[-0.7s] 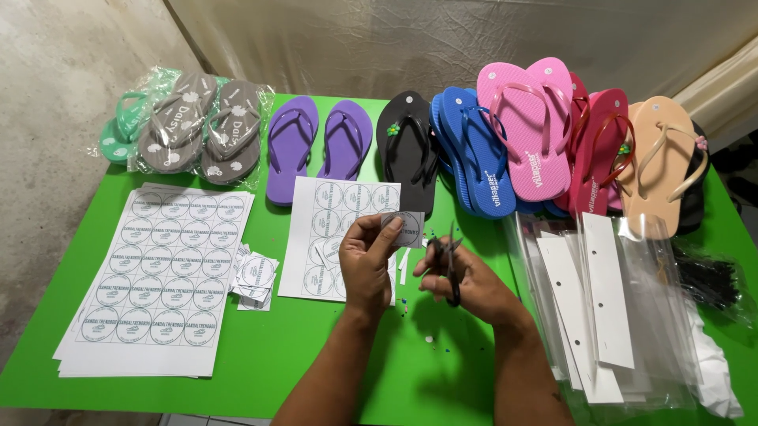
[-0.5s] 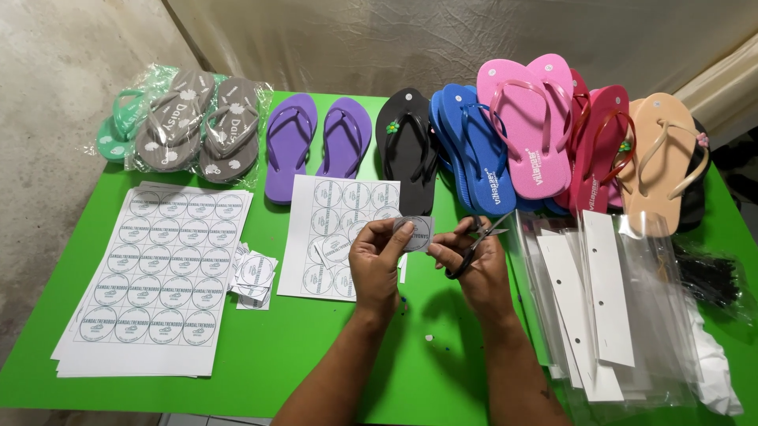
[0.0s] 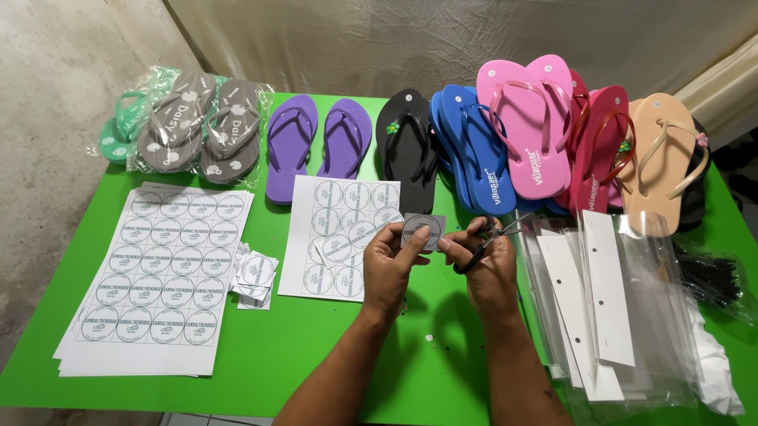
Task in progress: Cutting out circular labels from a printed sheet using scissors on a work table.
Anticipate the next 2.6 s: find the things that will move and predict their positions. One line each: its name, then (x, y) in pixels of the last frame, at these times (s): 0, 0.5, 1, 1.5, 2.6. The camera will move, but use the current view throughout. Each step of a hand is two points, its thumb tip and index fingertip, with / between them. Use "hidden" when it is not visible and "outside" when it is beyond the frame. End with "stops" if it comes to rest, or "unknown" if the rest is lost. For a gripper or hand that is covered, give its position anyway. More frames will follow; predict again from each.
small square paper label with circular print: (423, 232) (409, 221) (393, 213) (401, 217) (409, 220)
black-handled scissors: (489, 238) (483, 234) (433, 255) (425, 264) (426, 264)
left hand: (428, 228)/(422, 228) (414, 223)/(410, 232) (398, 217)/(396, 225) (406, 219)/(402, 231) (413, 223)/(405, 241)
right hand: (443, 243)/(470, 230) (453, 232)/(449, 229) (412, 263)/(410, 272) (404, 275)/(405, 285) (408, 274)/(413, 296)

